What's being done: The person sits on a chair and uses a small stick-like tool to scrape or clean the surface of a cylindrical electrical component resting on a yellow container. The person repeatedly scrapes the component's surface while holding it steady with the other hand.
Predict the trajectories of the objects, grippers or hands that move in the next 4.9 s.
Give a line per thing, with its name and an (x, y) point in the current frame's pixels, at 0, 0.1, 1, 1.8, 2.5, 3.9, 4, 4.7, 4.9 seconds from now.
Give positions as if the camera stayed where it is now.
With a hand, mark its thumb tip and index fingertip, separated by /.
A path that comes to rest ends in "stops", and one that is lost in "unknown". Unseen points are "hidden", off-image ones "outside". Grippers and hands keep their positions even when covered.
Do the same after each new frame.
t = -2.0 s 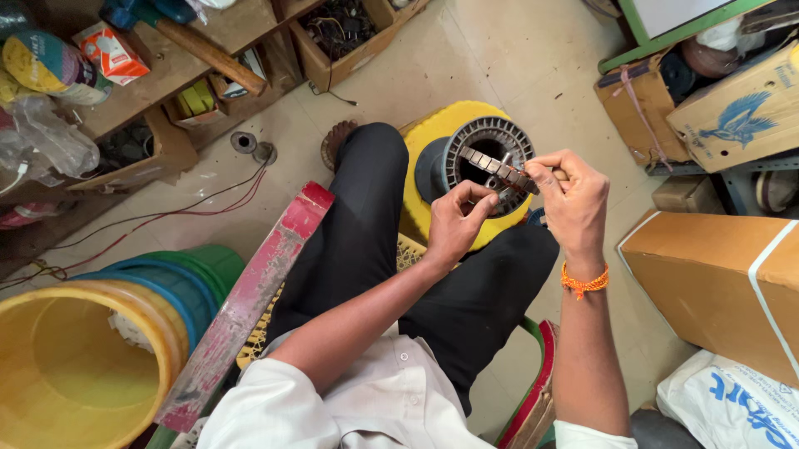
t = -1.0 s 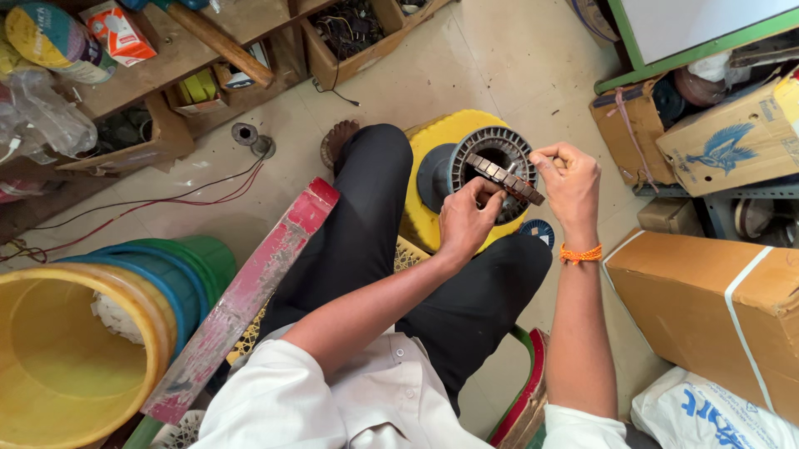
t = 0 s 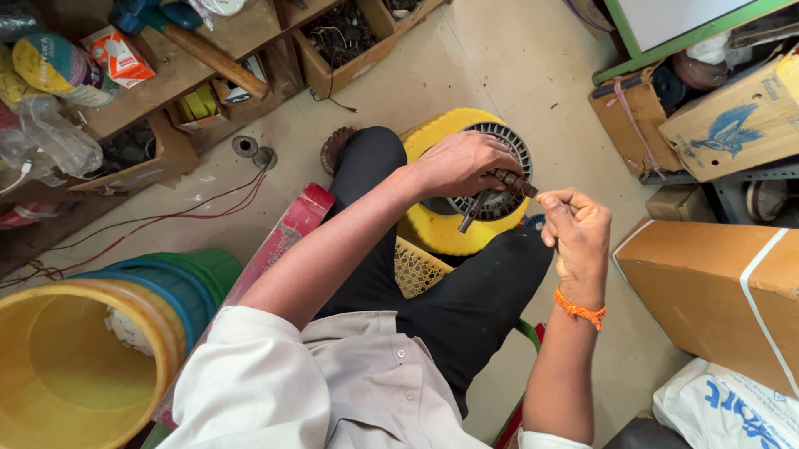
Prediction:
small thin stick-like tool: (541, 200) (534, 205) (528, 227) (514, 154) (545, 165) (516, 240) (524, 233) (525, 154) (526, 149)
left hand: (499, 193)/(517, 173) (501, 193)/(518, 173) (491, 215)/(488, 206) (495, 183)/(491, 183) (505, 196)/(536, 157) (488, 213)/(499, 206) (494, 212)/(497, 204) (494, 179)/(493, 182) (498, 177)/(494, 179)
right hand: (547, 196)/(541, 200) (536, 202)/(533, 205) (522, 224)/(526, 221) (517, 152)/(520, 153) (550, 167)/(547, 169) (512, 239)/(515, 237) (524, 231)/(527, 231) (525, 154)/(529, 155) (526, 149)/(530, 149)

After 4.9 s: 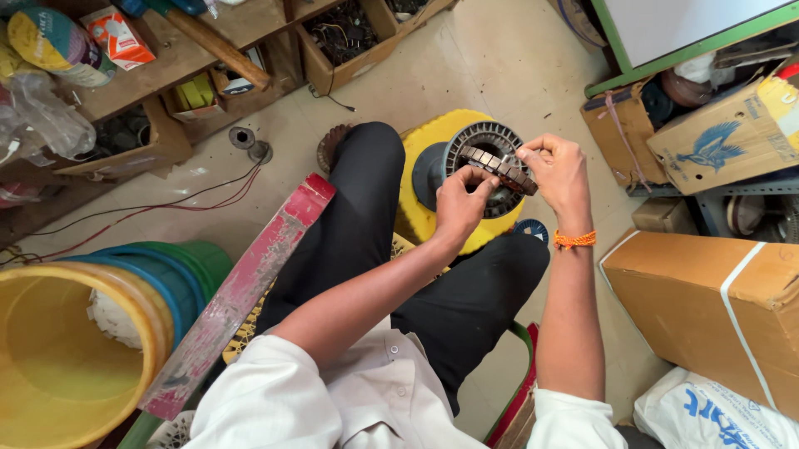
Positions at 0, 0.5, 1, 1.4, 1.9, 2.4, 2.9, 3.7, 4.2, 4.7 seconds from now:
small thin stick-like tool: (522, 152) (543, 159) (528, 198) (516, 204) (499, 214) (508, 244) (528, 243) (610, 278) (579, 170) (554, 140)
left hand: (494, 179)/(490, 181) (512, 191)/(544, 147) (506, 198)/(523, 174) (505, 193)/(524, 175) (507, 193)/(525, 174) (480, 216)/(499, 210) (489, 212)/(499, 204) (491, 214)/(499, 205) (487, 196)/(481, 190) (493, 189)/(483, 187)
right hand: (523, 153)/(526, 153) (545, 159)/(542, 158) (525, 200)/(526, 197) (512, 204)/(513, 203) (495, 208)/(497, 206) (505, 242)/(506, 235) (526, 248)/(524, 239) (592, 272)/(592, 267) (570, 163)/(569, 163) (553, 141)/(556, 143)

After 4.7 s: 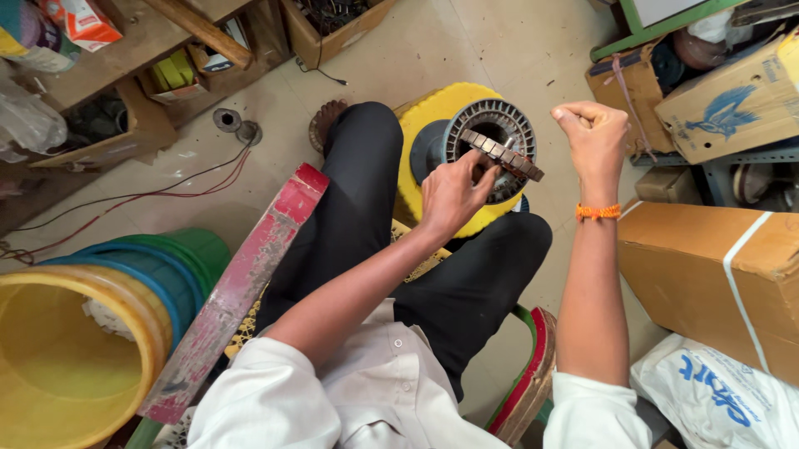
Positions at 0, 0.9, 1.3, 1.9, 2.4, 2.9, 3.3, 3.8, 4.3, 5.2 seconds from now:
slotted metal motor stator with shaft: (502, 153) (504, 157) (504, 159) (501, 147) (501, 149) (514, 154) (508, 154) (501, 151) (467, 152) (482, 157)
small thin stick-like tool: (561, 114) (610, 177) (515, 228) (510, 242) (537, 133) (560, 129) (573, 174) (496, 207) (475, 217) (515, 127)
left hand: (496, 170)/(485, 167) (506, 180)/(523, 151) (507, 177)/(527, 151) (475, 198)/(498, 189) (491, 170)/(473, 150) (511, 172)/(538, 137) (507, 174)/(558, 109) (503, 170)/(526, 146) (437, 203)/(459, 193) (476, 171)/(472, 170)
right hand: (559, 115)/(563, 117) (608, 178)/(607, 174) (509, 229)/(509, 227) (502, 238)/(505, 234) (536, 129)/(540, 131) (558, 130)/(562, 132) (571, 171)/(571, 173) (490, 205)/(493, 201) (465, 212)/(467, 206) (516, 124)/(519, 126)

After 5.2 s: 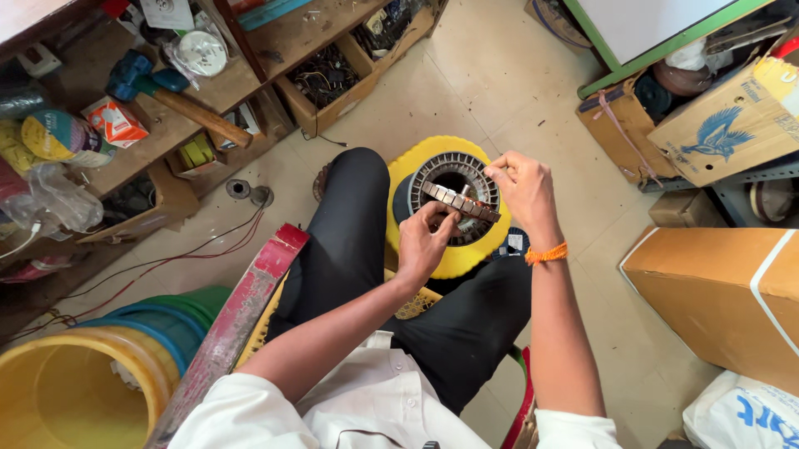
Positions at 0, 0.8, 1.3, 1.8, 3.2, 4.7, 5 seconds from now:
small thin stick-like tool: (489, 172) (503, 204) (474, 228) (489, 259) (531, 203) (504, 179) (513, 173)
left hand: (456, 216)/(454, 215) (464, 206)/(491, 183) (462, 212)/(493, 198) (455, 241)/(462, 234) (469, 218)/(498, 183) (463, 216)/(466, 217) (468, 215)/(465, 207)
right hand: (489, 169)/(494, 171) (499, 204)/(501, 205) (472, 228)/(474, 225) (483, 257)/(487, 255) (529, 205)/(527, 207) (500, 176)/(505, 175) (512, 173)/(515, 172)

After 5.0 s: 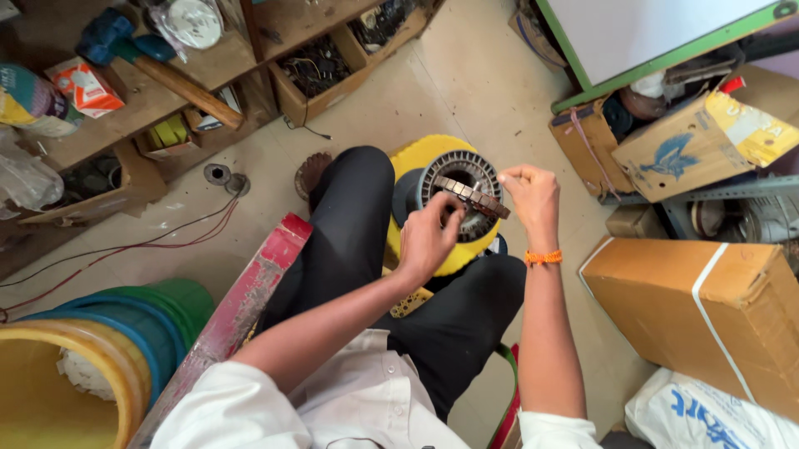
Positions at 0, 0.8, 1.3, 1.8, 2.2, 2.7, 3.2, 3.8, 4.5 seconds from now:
small thin stick-like tool: (503, 177) (494, 225) (474, 244) (486, 219) (488, 184) (497, 182) (521, 203) (464, 233) (494, 223)
left hand: (464, 215)/(460, 207) (475, 219)/(491, 200) (453, 237)/(479, 229) (458, 228)/(456, 223) (460, 215)/(457, 219) (459, 215)/(454, 216) (475, 217)/(503, 182) (472, 216)/(496, 199) (460, 229)/(457, 222)
right hand: (503, 177)/(505, 177) (489, 226)/(488, 224) (466, 242)/(471, 237) (487, 217)/(491, 220) (487, 182)/(489, 184) (495, 185)/(497, 185) (520, 203)/(516, 202) (464, 232)/(467, 230) (493, 223)/(498, 223)

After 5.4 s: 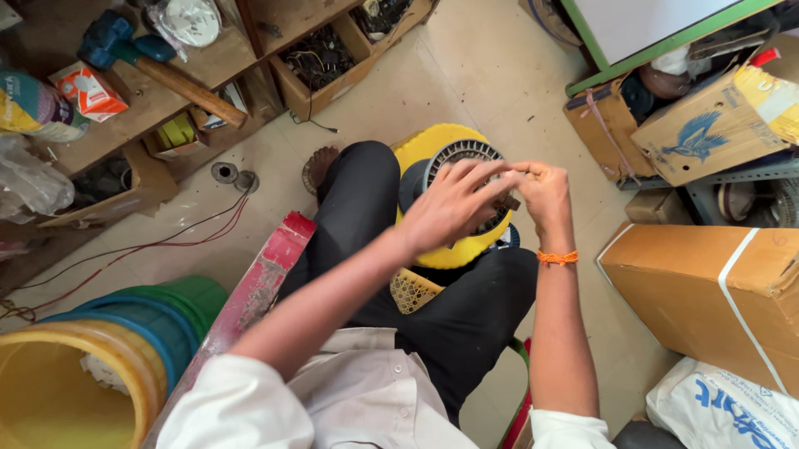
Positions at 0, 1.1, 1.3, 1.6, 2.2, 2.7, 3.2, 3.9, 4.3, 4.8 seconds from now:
small thin stick-like tool: (518, 172) (481, 232) (483, 251) (518, 238) (499, 177) (526, 172) (509, 211) (456, 243) stops
left hand: (489, 216)/(507, 185) (467, 224)/(489, 214) (458, 237)/(477, 225) (484, 231)/(483, 225) (473, 205)/(473, 208) (496, 208)/(519, 176) (487, 208)/(503, 186) (478, 206)/(498, 180) (486, 205)/(498, 181) (490, 200)/(499, 174)
right hand: (508, 173)/(506, 169) (477, 230)/(483, 227) (476, 248)/(480, 243) (514, 236)/(516, 235) (501, 179)/(506, 181) (520, 174)/(519, 176) (506, 213)/(508, 213) (449, 241)/(453, 241) (439, 246)/(448, 245) (444, 248)/(449, 242)

